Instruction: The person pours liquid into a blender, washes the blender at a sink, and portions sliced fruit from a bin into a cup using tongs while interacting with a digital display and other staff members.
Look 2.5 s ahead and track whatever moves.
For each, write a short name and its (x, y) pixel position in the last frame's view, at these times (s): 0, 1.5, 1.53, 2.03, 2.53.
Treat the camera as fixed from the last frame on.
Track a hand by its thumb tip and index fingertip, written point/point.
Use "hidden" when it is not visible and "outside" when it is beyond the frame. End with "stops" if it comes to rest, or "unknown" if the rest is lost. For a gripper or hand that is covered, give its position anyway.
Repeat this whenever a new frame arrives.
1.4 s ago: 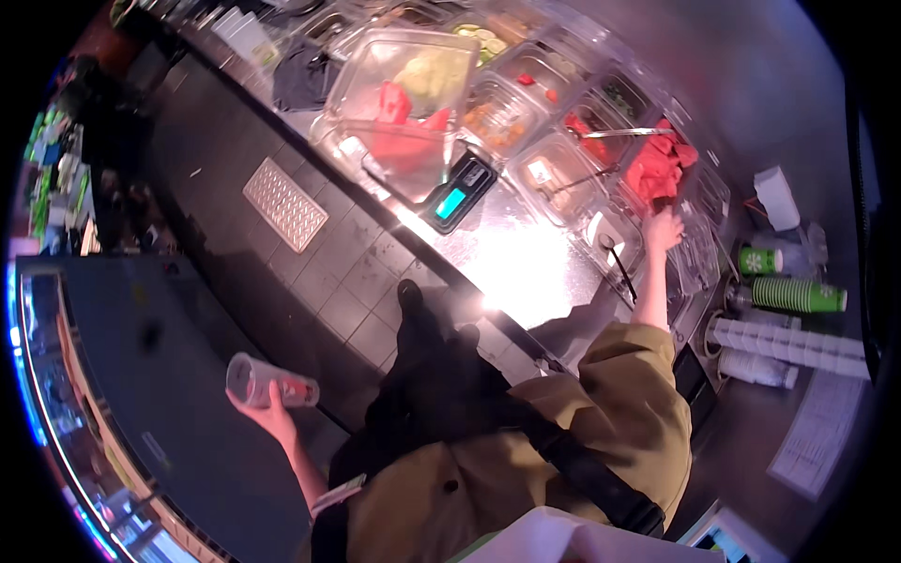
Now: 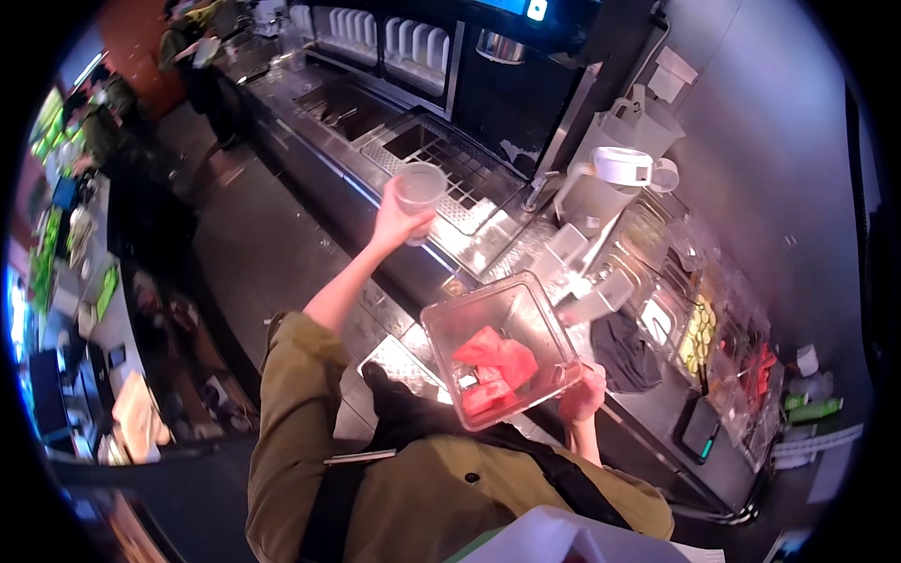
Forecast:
clear plastic drink cup: (418, 197) (263, 71) stops
blender jar with watermelon chunks: (498, 352) (299, 59) stops
tall clear measuring pitcher: hidden (291, 49) (291, 49) (290, 50) (221, 67)
metal ice scoop: hidden (303, 90) (303, 90) (303, 90) (335, 119)
left hand: (432, 217)/(402, 177) (268, 76)/(257, 70) (267, 75)/(256, 70) (295, 48)/(291, 45) (189, 62)/(194, 54)
right hand: (592, 376)/(565, 379) (306, 71)/(305, 72) (307, 71)/(307, 72) (336, 97)/(345, 98) (360, 136)/(369, 138)

